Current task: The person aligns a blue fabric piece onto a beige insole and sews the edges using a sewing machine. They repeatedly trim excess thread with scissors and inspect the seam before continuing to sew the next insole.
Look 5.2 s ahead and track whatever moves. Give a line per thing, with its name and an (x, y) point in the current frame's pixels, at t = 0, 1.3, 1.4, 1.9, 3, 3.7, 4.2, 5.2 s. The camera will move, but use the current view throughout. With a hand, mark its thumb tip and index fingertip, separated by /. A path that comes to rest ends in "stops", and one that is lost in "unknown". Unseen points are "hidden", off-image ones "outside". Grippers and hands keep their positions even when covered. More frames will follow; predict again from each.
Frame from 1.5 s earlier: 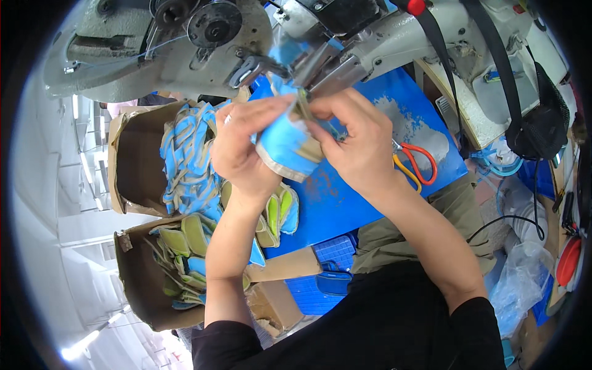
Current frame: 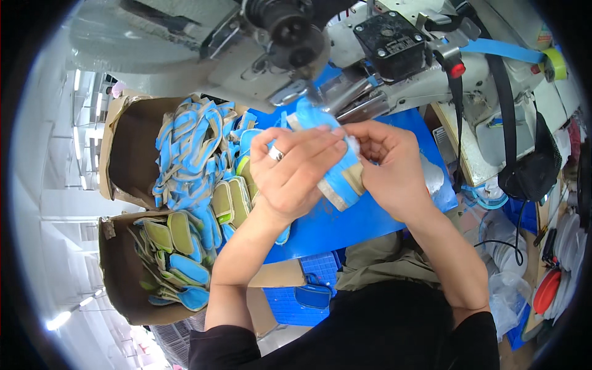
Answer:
blue and beige fabric piece with green lining: (333, 162) (318, 167) (319, 167) (328, 162) (326, 166) (325, 168) (326, 166) (314, 170)
left hand: (329, 156)/(338, 144) (326, 157)/(319, 132) (325, 157)/(318, 133) (327, 172)/(338, 153) (339, 166)/(328, 148) (337, 169)/(324, 151) (337, 163)/(322, 147) (332, 167)/(309, 143)
right hand: (343, 151)/(337, 136) (347, 152)/(343, 139) (347, 150)/(344, 138) (336, 122)/(338, 142) (345, 160)/(341, 138) (353, 152)/(341, 130) (345, 144)/(335, 121) (337, 165)/(337, 154)

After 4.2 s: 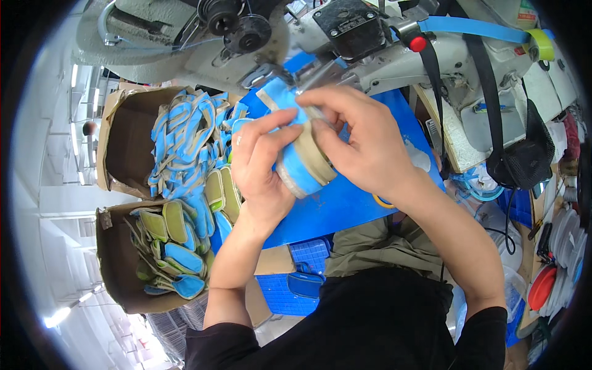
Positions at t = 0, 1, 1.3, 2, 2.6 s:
blue and beige fabric piece with green lining: (301, 148) (289, 152) (291, 150) (309, 141) (282, 136)
left hand: (313, 146)/(296, 129) (307, 149)/(284, 126) (309, 147)/(299, 114) (313, 141)/(312, 106) (293, 132)/(287, 108)
right hand: (318, 126)/(308, 105) (312, 147)/(312, 137) (314, 145)/(315, 137) (319, 134)/(319, 127) (310, 129)/(311, 122)

